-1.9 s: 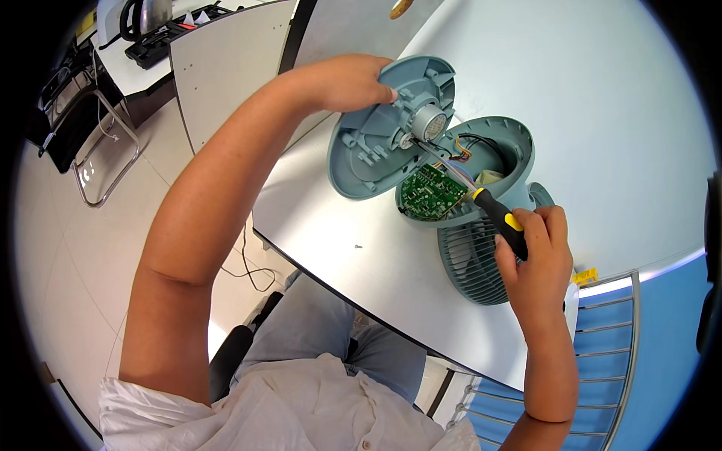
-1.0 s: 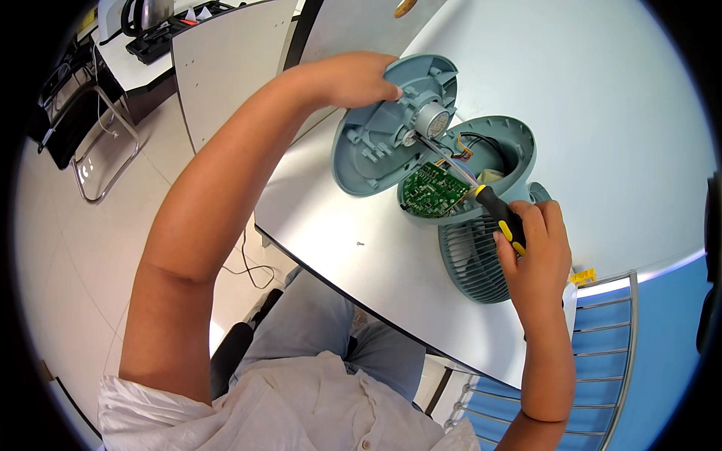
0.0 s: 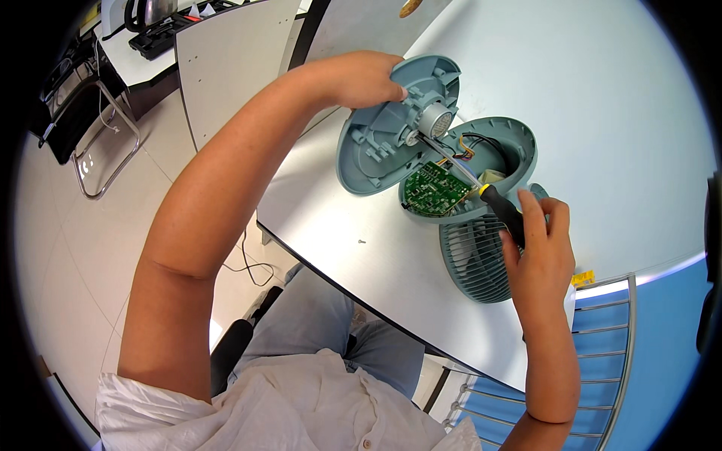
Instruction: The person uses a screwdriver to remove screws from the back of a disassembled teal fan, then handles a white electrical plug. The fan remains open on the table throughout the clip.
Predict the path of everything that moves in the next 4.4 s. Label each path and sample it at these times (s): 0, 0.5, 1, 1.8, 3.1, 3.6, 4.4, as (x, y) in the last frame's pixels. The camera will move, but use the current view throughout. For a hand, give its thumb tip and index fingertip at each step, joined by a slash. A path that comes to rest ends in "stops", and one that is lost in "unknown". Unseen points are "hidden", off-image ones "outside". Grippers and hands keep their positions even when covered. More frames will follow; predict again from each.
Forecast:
black and yellow screwdriver: (489, 193) (486, 194) (486, 192) hidden (477, 222) (505, 261) (510, 293)
teal fan base cover with small motor: (398, 126) (397, 125) (396, 125) (396, 125) (396, 126) (403, 148) (403, 148)
small silver screw: hidden hidden hidden hidden (420, 155) (430, 168) (452, 174)
left hand: (403, 94)/(402, 84) (401, 95)/(404, 81) (398, 94)/(403, 81) (398, 93)/(400, 82) (400, 97)/(403, 78) (440, 163)/(443, 135) (456, 182)/(444, 173)
right hand: (507, 231)/(525, 197) (505, 242)/(542, 207) (512, 241)/(533, 219) unknown

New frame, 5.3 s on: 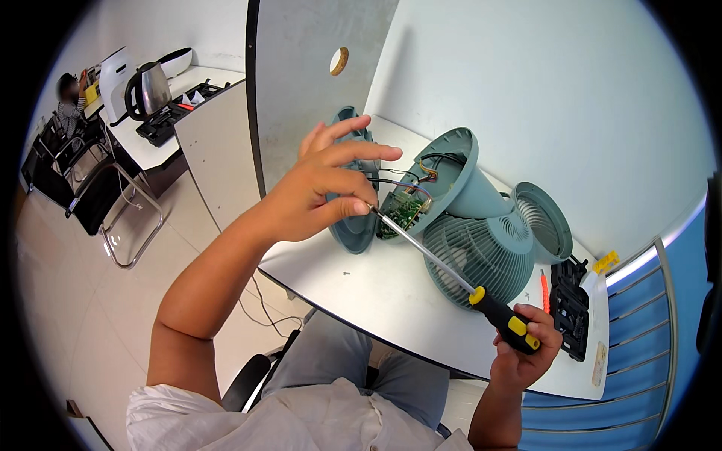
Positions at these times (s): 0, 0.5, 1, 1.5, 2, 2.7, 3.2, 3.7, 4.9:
black and yellow screwdriver: (481, 299) (464, 303) (496, 209) (343, 180) (340, 176) (328, 173) (329, 175) (343, 171) (352, 173)
teal fan base cover with small motor: (354, 183) (354, 183) (355, 166) (350, 164) (356, 162) (357, 165) (358, 165) (368, 163) (368, 161)
small silver screw: (370, 206) (442, 136) (504, 79) hidden hidden hidden (309, 64) hidden hidden
left hand: (372, 216)/(359, 210) (393, 189)/(394, 148) (341, 141)/(356, 92) (346, 106)/(347, 99) (368, 103)/(367, 104) (367, 101)/(369, 98) (362, 104)/(369, 91) (351, 135)/(373, 94) (340, 153)/(383, 103)
right hand: (499, 339)/(531, 327) (469, 345)/(473, 319) (485, 267)/(478, 241) (330, 229)/(355, 200) (331, 219)/(354, 195) (325, 218)/(349, 197) (329, 216)/(349, 190) (331, 213)/(357, 185) (338, 210)/(363, 180)

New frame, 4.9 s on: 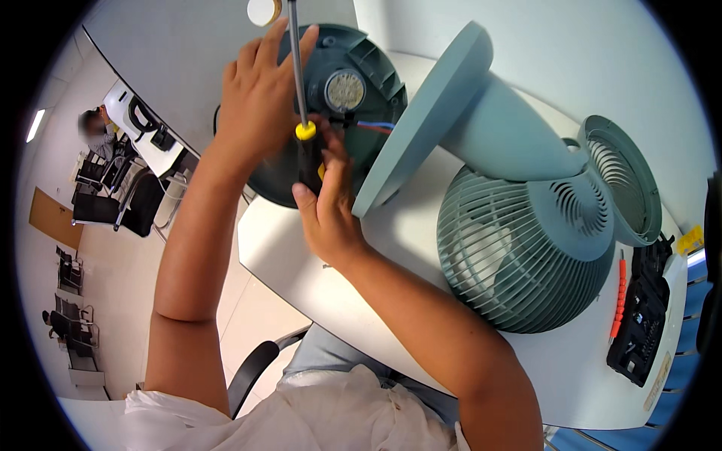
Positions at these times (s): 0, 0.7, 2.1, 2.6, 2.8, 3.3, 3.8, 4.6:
black and yellow screwdriver: (306, 135) (323, 121) (352, 167) (346, 153) (344, 159) (344, 169) (343, 171) (343, 165)
left hand: (298, 111)/(316, 30) (314, 107)/(324, 46) (324, 100)/(332, 47) (324, 104)/(329, 44) (324, 111)/(324, 44) (317, 106)/(323, 45) stops
right hand: (301, 187)/(320, 141) (280, 201)/(313, 146) (409, 235)/(424, 204) (399, 211)/(420, 188) (398, 220)/(423, 200) (382, 232)/(417, 205) (378, 233)/(414, 220) (381, 223)/(419, 206)

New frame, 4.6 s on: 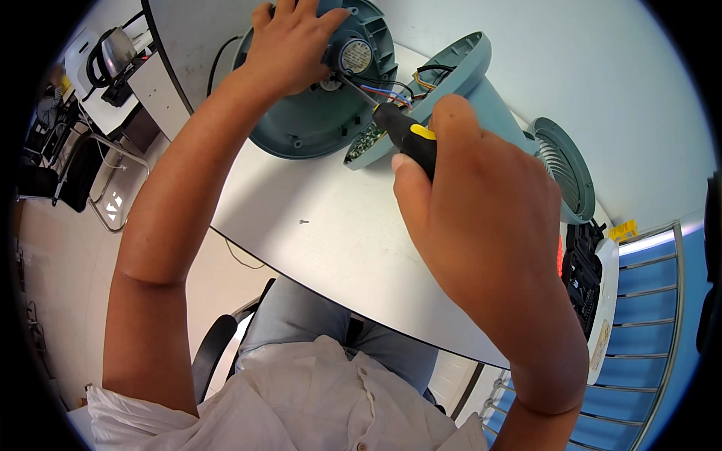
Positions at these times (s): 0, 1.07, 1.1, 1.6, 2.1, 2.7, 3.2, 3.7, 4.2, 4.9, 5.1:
black and yellow screwdriver: (387, 115) (391, 103) (392, 103) (390, 112) (409, 94) (414, 85) (414, 92) (412, 95) (406, 96) (398, 103) (400, 99)
left hand: (313, 69)/(338, 14) (316, 70)/(334, 15) (316, 71)/(334, 15) (317, 70)/(336, 15) (318, 73)/(336, 15) (308, 61)/(338, 12) (308, 61)/(340, 11) (314, 47)/(343, 11) (315, 55)/(343, 12) (316, 68)/(338, 13) (317, 68)/(339, 13)
right hand: (413, 166)/(448, 155) (438, 154)/(448, 124) (439, 152)/(450, 125) (430, 173)/(432, 131) (438, 121)/(453, 100) (443, 121)/(459, 88) (448, 120)/(460, 103) (441, 127)/(454, 108) (436, 134)/(457, 100) (420, 154)/(443, 115) (416, 139)/(443, 96)

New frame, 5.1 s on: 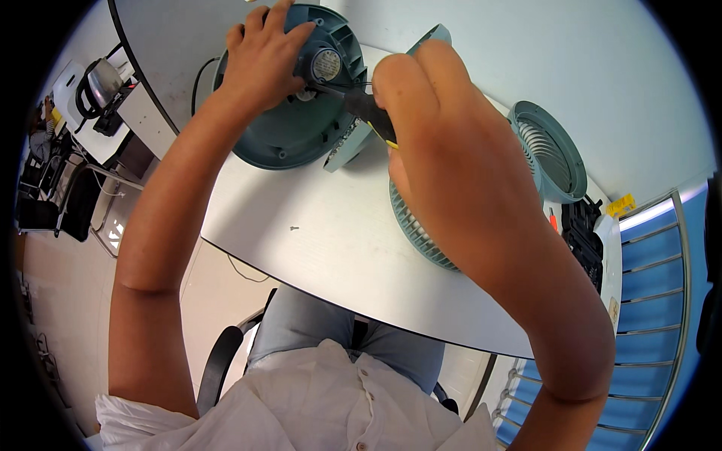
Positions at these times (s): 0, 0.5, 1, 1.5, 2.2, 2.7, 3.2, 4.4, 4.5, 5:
black and yellow screwdriver: (357, 101) (364, 97) (364, 99) (364, 100) (465, 302) (452, 326) (467, 336) (461, 343) (459, 343) (437, 336)
teal fan base cover with small motor: (290, 88) (294, 89) (294, 87) (295, 88) (281, 108) stops
small silver screw: (294, 228) (294, 228) (294, 228) (294, 228) (294, 228) (315, 228) (348, 228) (360, 247) stops
left hand: (291, 81)/(306, 26) (292, 79)/(308, 26) (291, 80)/(306, 28) (294, 81)/(309, 26) (295, 164)/(309, 159) (294, 226)/(292, 222) (335, 221)/(346, 225) (347, 244)/(369, 246) (345, 246)/(367, 248) (347, 249)/(359, 246)
right hand: (379, 137)/(394, 92) (398, 120)/(406, 84) (395, 136)/(410, 86) (407, 136)/(413, 89) (503, 338)/(518, 313) (489, 361)/(504, 334) (489, 385)/(504, 341) (472, 389)/(495, 356) (468, 389)/(492, 359) (443, 379)/(457, 346)

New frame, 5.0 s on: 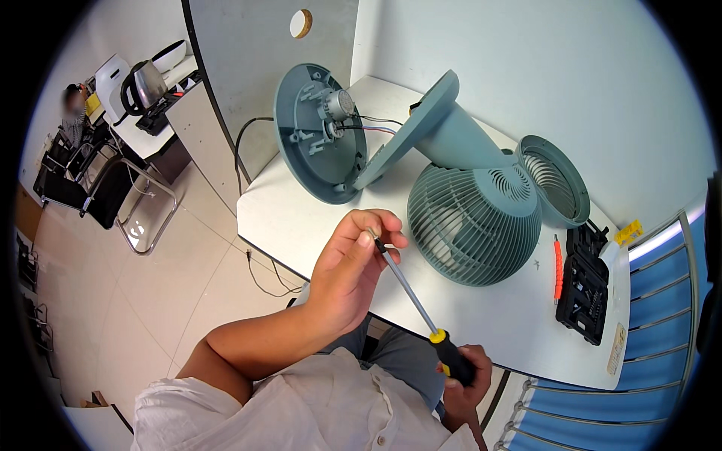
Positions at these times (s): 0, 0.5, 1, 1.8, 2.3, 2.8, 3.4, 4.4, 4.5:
black and yellow screwdriver: (440, 339) (480, 323) (463, 161) (404, 130) (400, 122) (439, 235) (359, 230) (355, 200) (354, 200)
teal fan base cover with small motor: (320, 133) (320, 133) (320, 131) (330, 121) stops
small silver screw: (372, 233) (445, 191) (346, 111) (333, 132) (332, 129) (348, 82) (344, 139) stops
left hand: (367, 234)/(376, 236) (328, 154)/(301, 103) (318, 87)/(301, 57) (345, 75)/(360, 39) (336, 114)/(354, 54) (329, 106)/(365, 57) (330, 107)/(379, 60) (335, 104)/(378, 68) (336, 102)/(378, 68)
right hand: (443, 379)/(458, 351) (478, 364)/(491, 333) (525, 220)/(527, 177) (469, 140)/(452, 110) (451, 127)/(448, 107) (454, 290)/(458, 258) (361, 288)/(373, 258) (365, 247)/(367, 230) (366, 246)/(366, 229)

